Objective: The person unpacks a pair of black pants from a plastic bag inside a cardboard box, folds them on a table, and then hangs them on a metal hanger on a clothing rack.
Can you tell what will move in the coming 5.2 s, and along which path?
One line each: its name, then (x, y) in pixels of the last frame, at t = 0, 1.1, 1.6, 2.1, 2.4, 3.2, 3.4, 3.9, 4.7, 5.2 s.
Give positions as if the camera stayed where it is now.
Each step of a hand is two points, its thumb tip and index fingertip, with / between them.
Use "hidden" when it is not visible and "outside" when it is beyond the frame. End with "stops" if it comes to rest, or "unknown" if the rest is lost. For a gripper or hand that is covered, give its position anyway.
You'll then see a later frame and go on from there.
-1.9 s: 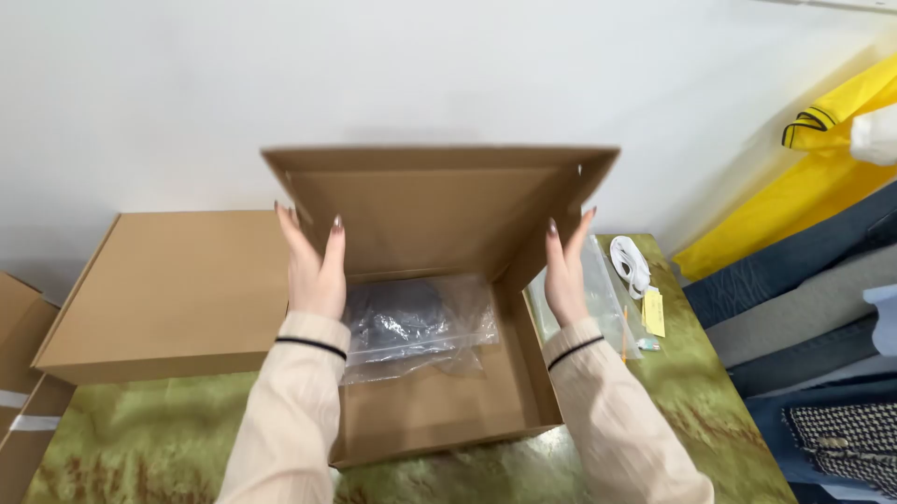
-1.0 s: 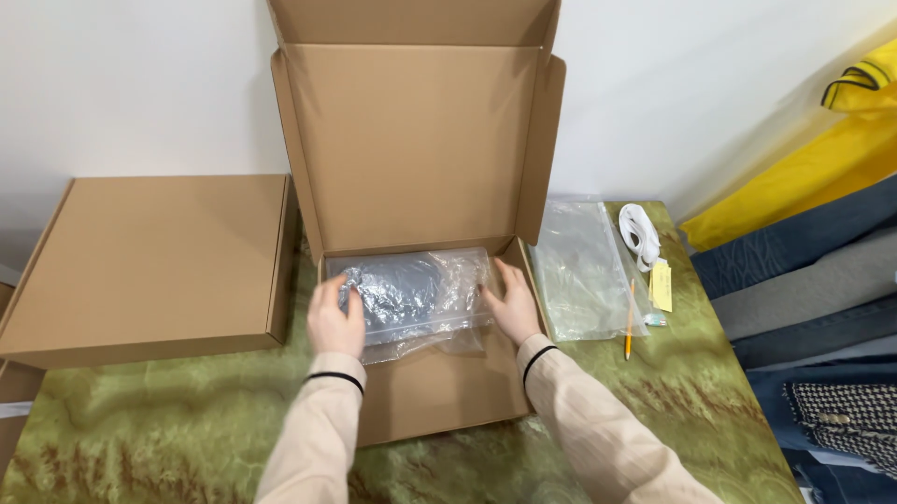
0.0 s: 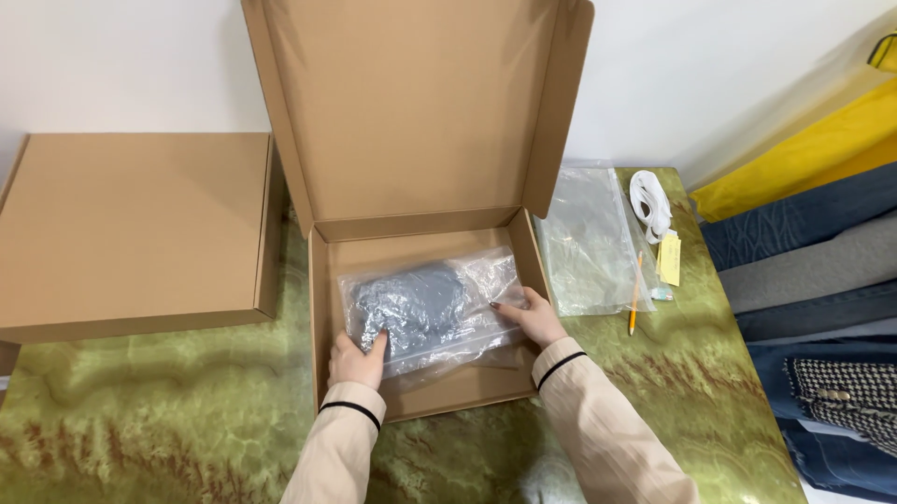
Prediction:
brown cardboard mailer box: (421, 231) (421, 231) (421, 231) (421, 231) (421, 231) (425, 224) (425, 223) (440, 310) (434, 334) (436, 342)
clear plastic zip bag: (432, 314) (686, 383) (712, 401) (742, 420) outside stops
folded black pants: (409, 305) (663, 372) (694, 394) (708, 410) (683, 446) stops
left hand: (383, 333)/(346, 332) (623, 388)/(590, 356) (628, 408)/(595, 351) (647, 416)/(644, 370) (498, 288)/(495, 262) (297, 142)/(293, 156) (293, 163)/(289, 170) (288, 337)/(259, 294) (332, 430)/(290, 391) (351, 409)/(295, 384)
right hand: (491, 309)/(504, 294) (720, 405)/(726, 385) (731, 426)/(783, 408) (713, 393)/(737, 372) (644, 266)/(675, 235) (552, 147)/(546, 151) (561, 164)/(550, 166) (572, 289)/(572, 267) (562, 397)/(586, 344) (541, 369)/(582, 331)

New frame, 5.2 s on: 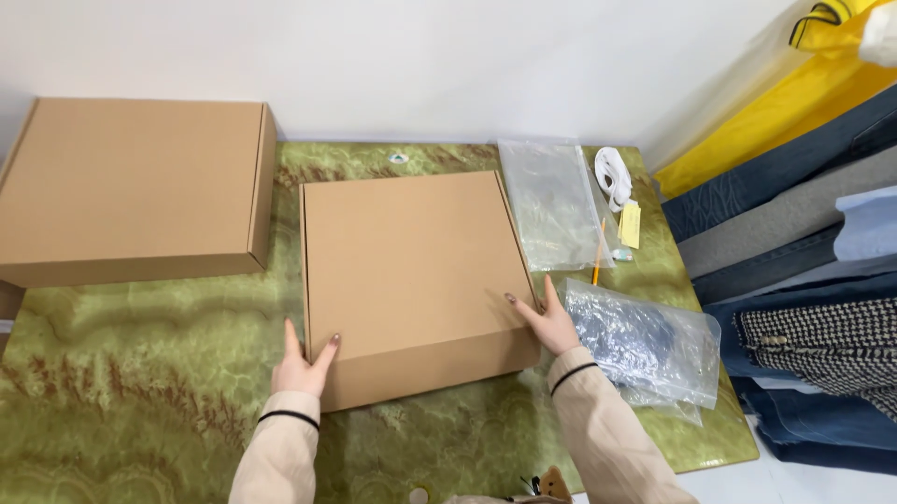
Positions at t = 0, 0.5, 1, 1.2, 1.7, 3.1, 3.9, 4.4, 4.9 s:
brown cardboard mailer box: (415, 280) (442, 241) (439, 250) (440, 249) (438, 258) (440, 256) (403, 265) (404, 254) (402, 262)
left hand: (338, 335)/(287, 319) (219, 228)/(239, 227) (260, 217)/(260, 247) (262, 216)/(261, 241) (258, 229)/(244, 193) (326, 213)/(296, 204) (331, 328)/(315, 308) (377, 282)/(354, 251) (352, 297)/(318, 269)
right hand: (508, 300)/(546, 273) (662, 177)/(592, 184) (614, 197)/(606, 223) (618, 195)/(615, 231) (615, 206)/(609, 175) (529, 188)/(543, 183) (499, 314)/(514, 290) (420, 277)/(432, 242) (472, 276)/(504, 245)

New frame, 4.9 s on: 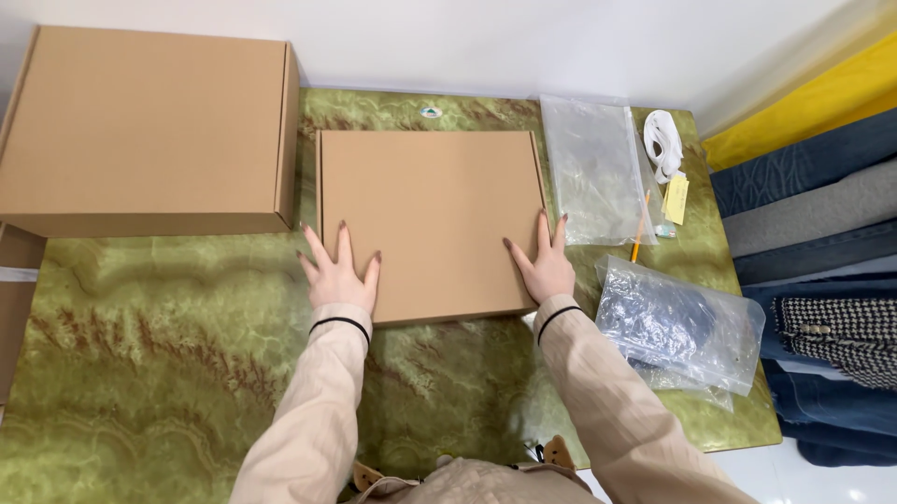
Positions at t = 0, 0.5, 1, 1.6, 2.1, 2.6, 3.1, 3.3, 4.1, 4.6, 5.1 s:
brown cardboard mailer box: (432, 224) (431, 268) (415, 347) (329, 422) (221, 403) (150, 365) (146, 112) (175, 106) (197, 121) (195, 106) (195, 106)
left hand: (377, 258)/(342, 227) (368, 297)/(335, 263) (346, 397)/(309, 360) outside/(191, 470) (73, 498)/(31, 453) outside outside outside outside (62, 230)/(46, 182) (112, 382)/(99, 339)
right hand: (505, 242)/(540, 210) (505, 292)/(544, 260) (496, 389)/(537, 348) (410, 485)/(456, 427) (267, 458)/(327, 398) (120, 456)/(213, 399) (112, 128)/(195, 99) (152, 100)/(214, 78) (173, 110)/(227, 86) (144, 193)/(163, 150) (165, 354)/(184, 316)

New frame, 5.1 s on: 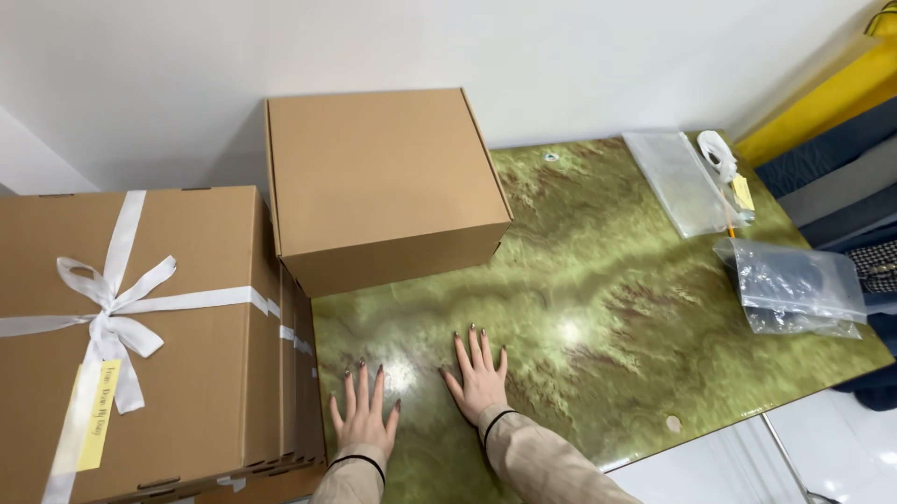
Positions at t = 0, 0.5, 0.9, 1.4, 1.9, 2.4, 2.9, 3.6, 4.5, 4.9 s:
clear plastic zip bag: (796, 287) (796, 287) (796, 287) (796, 287) (796, 287) (785, 285) (811, 295) (741, 299) (722, 295) (736, 291)
folded black pants: (785, 283) (785, 283) (785, 283) (785, 283) (785, 283) (789, 281) (824, 300) (816, 305) (800, 292) (800, 292)
left hand: (399, 404)/(382, 368) (405, 399)/(380, 367) (482, 398)/(459, 363) (662, 386)/(645, 352) (756, 326)/(767, 292) (746, 292)/(753, 280) (794, 303)/(783, 310) (726, 351)/(719, 350) (677, 336)/(663, 339) (685, 345)/(676, 340)
right hand: (444, 369)/(456, 333) (455, 380)/(465, 343) (537, 397)/(552, 365) (722, 385)/(731, 360) (832, 333)/(860, 330) (847, 311)/(865, 316) (873, 300)/(873, 302) (785, 293)/(783, 294) (738, 285)/(739, 273) (692, 328)/(698, 327)

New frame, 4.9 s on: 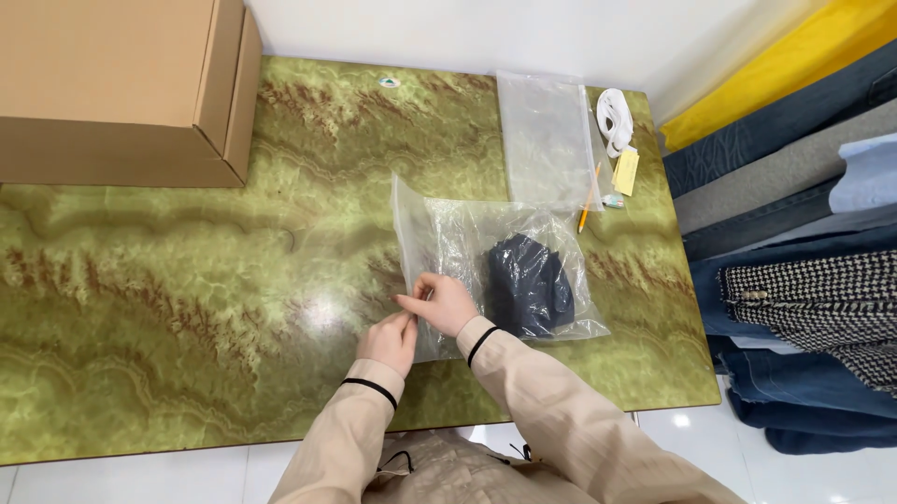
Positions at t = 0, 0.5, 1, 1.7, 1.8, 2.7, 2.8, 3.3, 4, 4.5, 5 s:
left hand: (413, 322)/(418, 316) (428, 324)/(428, 316) (430, 326)/(429, 314) (432, 327)/(429, 313) (433, 329)/(430, 317) (421, 282)/(411, 285) (420, 284)/(410, 286) (412, 289)/(410, 296) (361, 287)/(362, 295) (357, 287)/(354, 293) (439, 291)/(440, 289)
right hand: (398, 301)/(416, 303) (420, 271)/(426, 289) (425, 268)/(424, 285) (427, 271)/(423, 285) (428, 272)/(425, 283) (421, 291)/(423, 292) (422, 292)/(423, 293) (421, 289)/(425, 295) (465, 267)/(461, 277) (504, 247)/(509, 264) (460, 255)/(478, 268)

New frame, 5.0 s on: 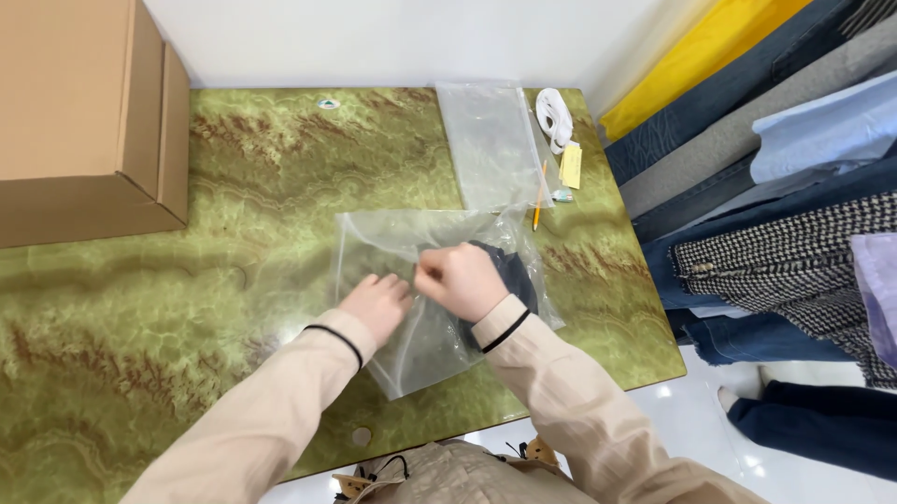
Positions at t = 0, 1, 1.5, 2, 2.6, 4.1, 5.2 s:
clear plastic zip bag: (442, 291) (433, 315) (429, 317) (425, 316) (431, 319) (419, 316) (427, 316)
folded black pants: (505, 283) (505, 283) (488, 297) (400, 302) (206, 352) (192, 353) (192, 353)
left hand: (401, 309)/(402, 307) (481, 290)/(522, 294) (488, 310)/(511, 302) (399, 349)/(409, 292) (255, 359)/(184, 328) (300, 247)/(297, 254) (356, 290)/(333, 260)
right hand: (412, 272)/(432, 282) (537, 295)/(545, 289) (526, 296)/(524, 295) (537, 296)/(537, 295) (541, 292)/(544, 293) (524, 225)/(525, 228) (545, 312)/(544, 313)

